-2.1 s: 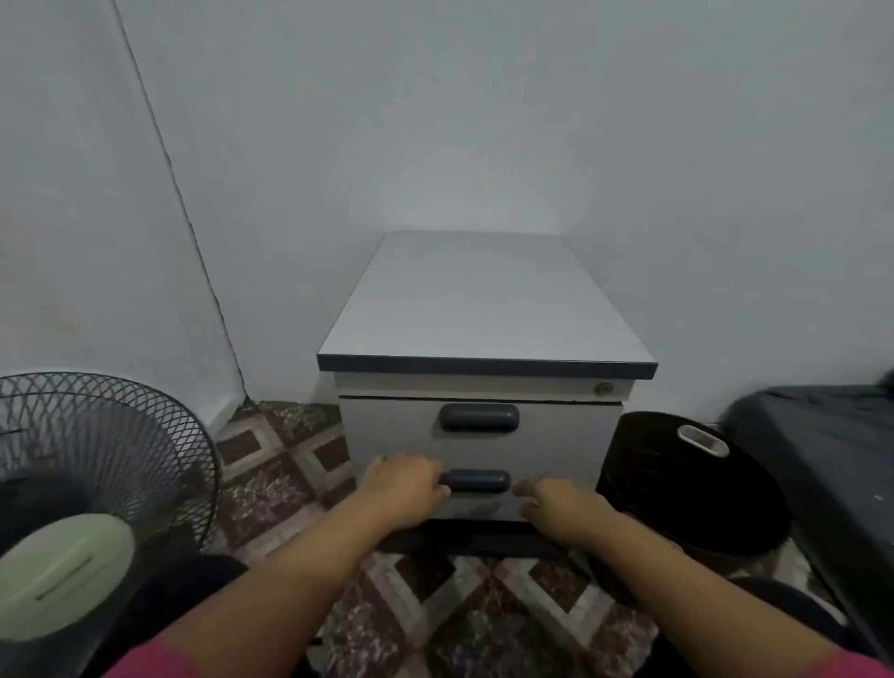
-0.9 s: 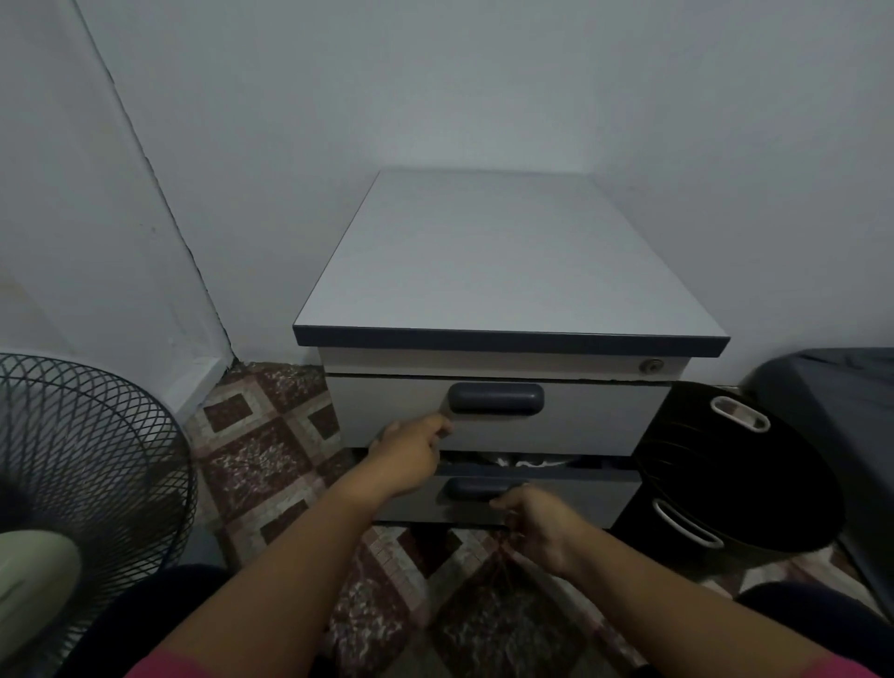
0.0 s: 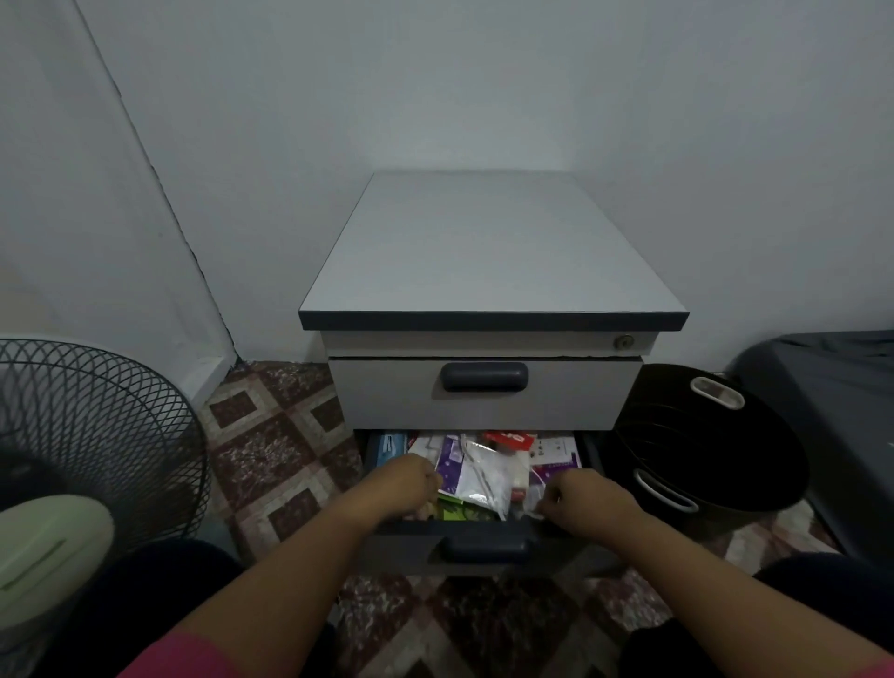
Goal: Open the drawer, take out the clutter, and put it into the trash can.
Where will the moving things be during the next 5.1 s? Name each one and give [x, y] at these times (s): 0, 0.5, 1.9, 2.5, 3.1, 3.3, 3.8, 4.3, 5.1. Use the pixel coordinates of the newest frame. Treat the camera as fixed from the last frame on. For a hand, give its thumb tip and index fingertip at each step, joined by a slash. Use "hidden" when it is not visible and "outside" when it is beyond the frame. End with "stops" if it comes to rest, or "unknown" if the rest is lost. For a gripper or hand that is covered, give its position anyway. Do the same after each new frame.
lower cabinet drawer: [482, 510] [489, 558] stops
black trash can: [708, 447] [708, 447] [708, 447] [708, 447] [708, 447] [708, 447] [708, 447] [710, 440] [722, 500]
clear white-rimmed packaging with purple card: [472, 474] [472, 474] [489, 603] [471, 569] [543, 509] [617, 477] [682, 445] [682, 475] [681, 540]
bunch of red DIY and purple stationery packets: [528, 450] [528, 450] [540, 521] [562, 550] [686, 515] [735, 485] [730, 461] [683, 479] hidden
left hand: [433, 481]/[431, 501] [423, 547]/[418, 572] [475, 548]/[434, 477] [440, 524]/[447, 519] [491, 489]/[485, 481] [553, 465]/[548, 460] [639, 439]/[635, 441] [660, 417]/[646, 432] [523, 508]/[526, 513]
right hand: [541, 500]/[553, 511] [551, 581]/[571, 594] [541, 530]/[558, 535] [570, 522]/[572, 515] [697, 484]/[695, 482] [770, 470]/[762, 463] [751, 446]/[753, 455] [688, 459]/[683, 465] [685, 553]/[692, 546]

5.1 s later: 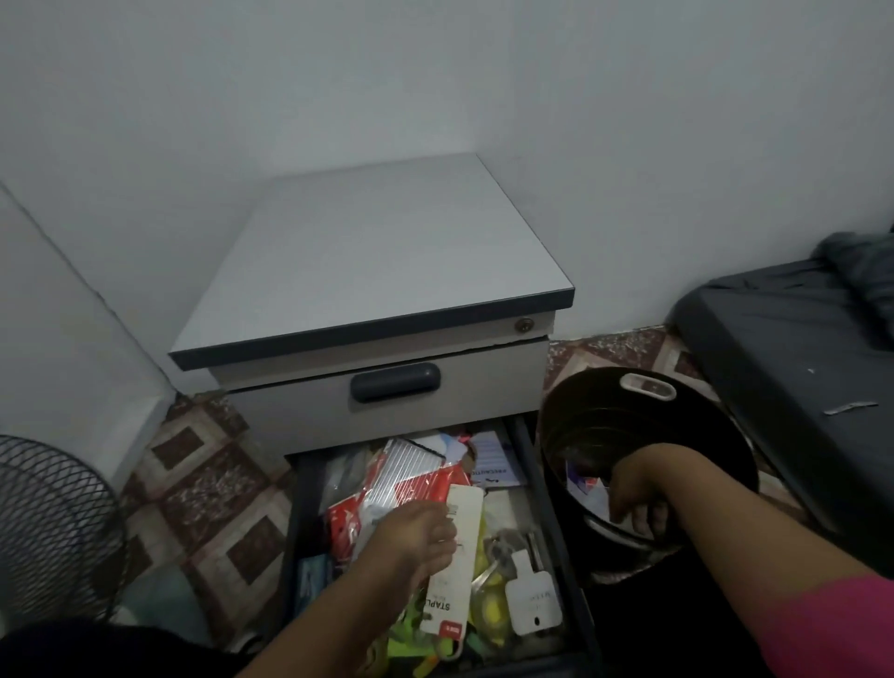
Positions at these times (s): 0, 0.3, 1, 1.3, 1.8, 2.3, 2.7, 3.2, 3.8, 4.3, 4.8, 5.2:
white battery card with red-edged clear wrapper: [405, 489] [405, 489] [399, 536] [403, 538] [405, 523] [443, 561] [433, 560] [439, 556] [437, 560] [469, 518] [601, 467] [610, 506]
long white staples card with clear blister pack: [486, 570] [486, 570] [486, 570] [486, 579] [493, 579] [515, 588] [501, 586] [501, 582] [500, 567] [557, 483] [655, 442] [633, 514]
left hand: [447, 510]/[453, 513] [373, 530]/[378, 512] [401, 572]/[352, 506] [388, 551]/[375, 538] [390, 525]/[395, 520] [421, 587]/[416, 573] [419, 590]/[414, 571] [425, 582]/[428, 562] [424, 581]/[434, 564] [449, 535]/[464, 520] [591, 466]/[587, 465] [562, 446]/[556, 451]
right hand: [615, 519]/[625, 509] [523, 501]/[517, 497] [493, 576]/[492, 494] [493, 538]/[490, 496] [504, 530]/[507, 499] [504, 506]/[499, 481] [466, 536]/[470, 530] [465, 519]/[474, 516] [473, 502]/[480, 503] [561, 424]/[564, 425] [663, 398]/[668, 399] [630, 402]/[650, 402]

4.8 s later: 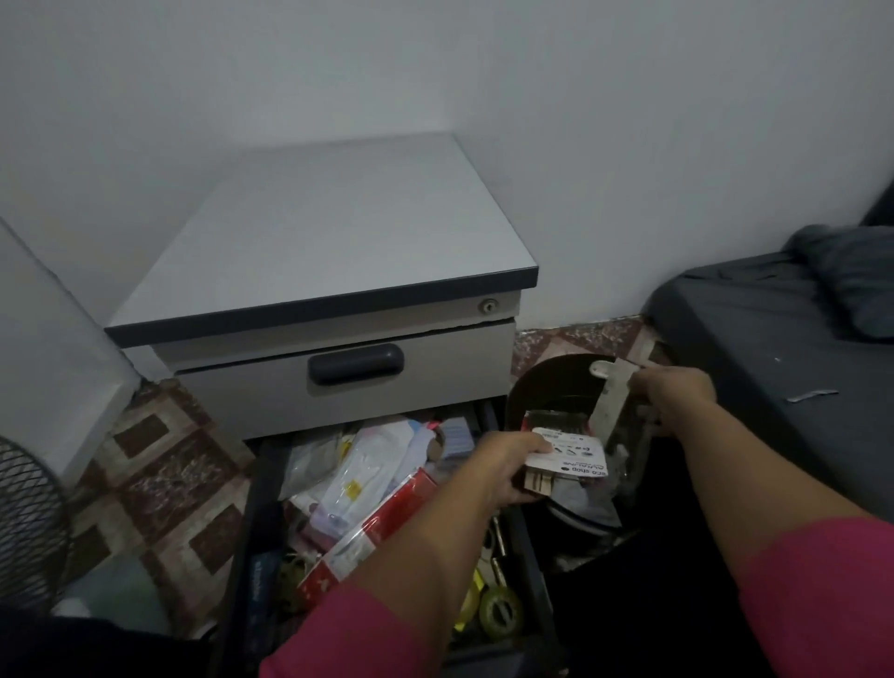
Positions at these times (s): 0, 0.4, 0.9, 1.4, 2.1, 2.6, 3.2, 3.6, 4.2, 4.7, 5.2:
white battery card with red-edged clear wrapper: [563, 452] [570, 491] hidden hidden hidden hidden hidden hidden hidden hidden hidden
long white staples card with clear blister pack: [617, 426] [593, 498] hidden hidden hidden hidden hidden hidden hidden hidden hidden
long red and white DIY wrapper: [367, 538] [367, 538] [367, 538] [382, 551] [418, 558] [438, 555] [437, 555] [435, 556] [439, 531] [528, 455] [602, 438]
white blister pack with yellow sticker: [366, 475] [366, 475] [366, 475] [366, 475] [366, 475] [362, 481] [374, 489] [388, 485] [382, 485] [403, 480] [533, 456]
left hand: [552, 451]/[549, 450] [524, 430]/[519, 436] [333, 540]/[328, 546] [347, 575]/[348, 557] [387, 605]/[400, 584] [331, 530]/[327, 523] [367, 529]/[328, 513] [392, 539]/[369, 491] [354, 524]/[357, 515] [365, 519]/[368, 510] [520, 468]/[515, 463]
right hand: [627, 383]/[632, 383] [594, 387]/[615, 387] [490, 446]/[484, 443] [430, 578]/[447, 561] [425, 550]/[437, 545] [434, 540]/[441, 540] [438, 548]/[440, 537] [435, 545]/[434, 540] [448, 531]/[434, 514] [534, 466]/[525, 466] [615, 431]/[616, 419]

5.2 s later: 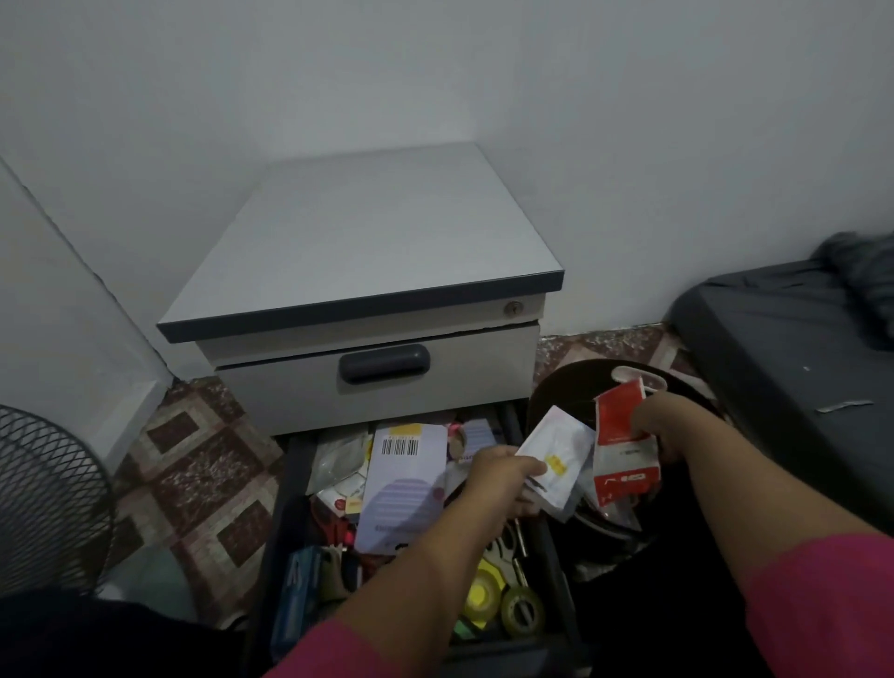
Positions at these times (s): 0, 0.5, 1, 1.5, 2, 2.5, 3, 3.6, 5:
long red and white DIY wrapper: [624, 443] [598, 493] stops
lilac barcode card with small blue box: [401, 486] [401, 486] [401, 486] [401, 486] [391, 494] [392, 499] [380, 494] [503, 491] [564, 467]
torn lilac and white card: [475, 436] [475, 436] [475, 436] [475, 436] [469, 449] [473, 446] [454, 452] [577, 424] [591, 420]
left hand: [543, 469]/[538, 464] [513, 465]/[521, 465] [347, 524]/[348, 525] [327, 565]/[328, 555] [378, 508]/[371, 463] [385, 537]/[347, 509] [382, 520]/[371, 512] [495, 488]/[485, 483] [350, 499]/[347, 452]
right hand: [638, 435]/[640, 423] [589, 423]/[597, 430] [491, 499]/[485, 499] [444, 535]/[453, 513] [424, 501]/[435, 499] [472, 455]/[469, 463] [462, 467]/[455, 475] [628, 423]/[624, 432] [434, 495]/[444, 489]

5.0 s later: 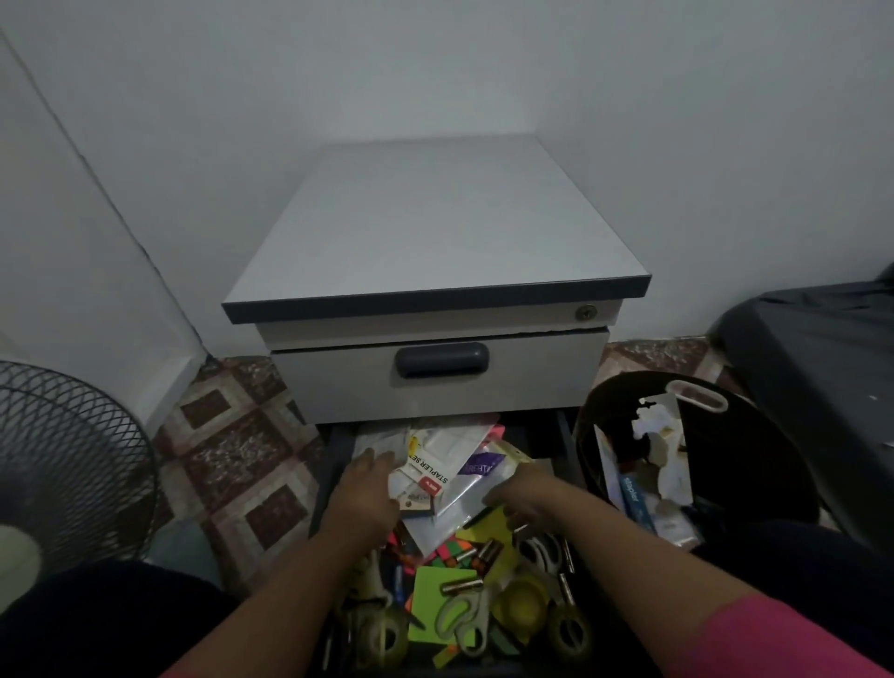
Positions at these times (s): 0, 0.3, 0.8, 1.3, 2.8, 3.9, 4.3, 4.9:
white stapler set package: [391, 450] [393, 446] [401, 455] [429, 491] [439, 505] [619, 474] stops
bunch of clear wrappers with purple label: [468, 492] [468, 492] [487, 503] [507, 548] [591, 493] [658, 505] stops
pink stapler set package: [447, 450] [447, 450] [467, 473] [499, 514] [499, 503] [499, 503] [484, 502] [478, 499]
left hand: [395, 495]/[393, 447] [431, 487]/[417, 428] [434, 524]/[441, 460] [449, 584]/[471, 505] [421, 508]/[434, 492] [457, 506]/[459, 493] [436, 518]/[430, 500] [454, 527]/[457, 521]
right hand: [484, 500]/[492, 494] [467, 514]/[478, 510] [484, 511]/[484, 512] [514, 524]/[517, 523] [591, 469]/[594, 463] [607, 437]/[606, 440] [525, 510]/[532, 511] [501, 503]/[503, 510]

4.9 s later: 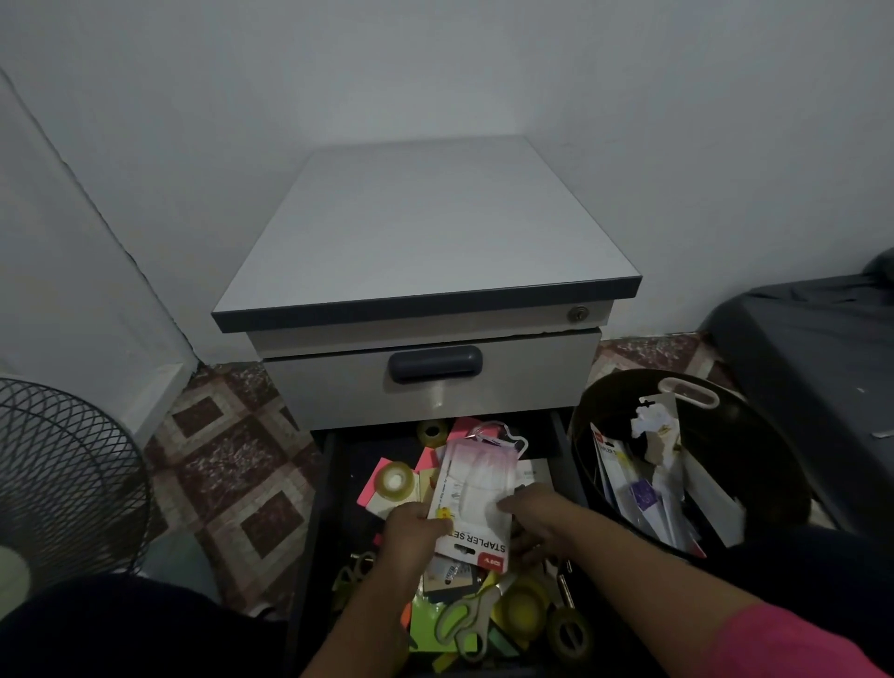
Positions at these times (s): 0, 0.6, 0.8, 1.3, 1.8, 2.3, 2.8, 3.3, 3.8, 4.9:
pink stapler set package: [474, 502] [414, 498] [413, 499] [440, 498] [621, 477] [660, 501] [660, 501] [660, 501] [660, 501] hidden
small black battery package: hidden [500, 521] [500, 522] [519, 494] [686, 461] hidden hidden hidden hidden hidden
purple-labelled mechanical pencil wrapper: hidden [459, 485] [459, 485] [459, 485] [459, 485] [459, 485] [462, 493] [468, 492] [438, 493] [567, 509]
clear wrapper with blue label: hidden [496, 489] [496, 489] [496, 489] [496, 489] [496, 489] [496, 489] [500, 476] [493, 468] [638, 449]
left hand: [451, 530]/[454, 524] [393, 516]/[399, 512] [393, 522]/[401, 515] [409, 521]/[418, 507] [582, 483]/[585, 483] [428, 521]/[443, 510] [468, 512]/[460, 518] [465, 523]/[447, 482] [439, 509]/[441, 501] [563, 490]/[553, 466]
right hand: [497, 505]/[499, 511] [520, 513]/[522, 478] [529, 520]/[519, 490] [548, 503]/[546, 467] [691, 469]/[722, 465] [564, 458]/[570, 463] [519, 504]/[512, 501] [501, 477]/[498, 481] [504, 465]/[511, 471] [647, 420]/[643, 437]

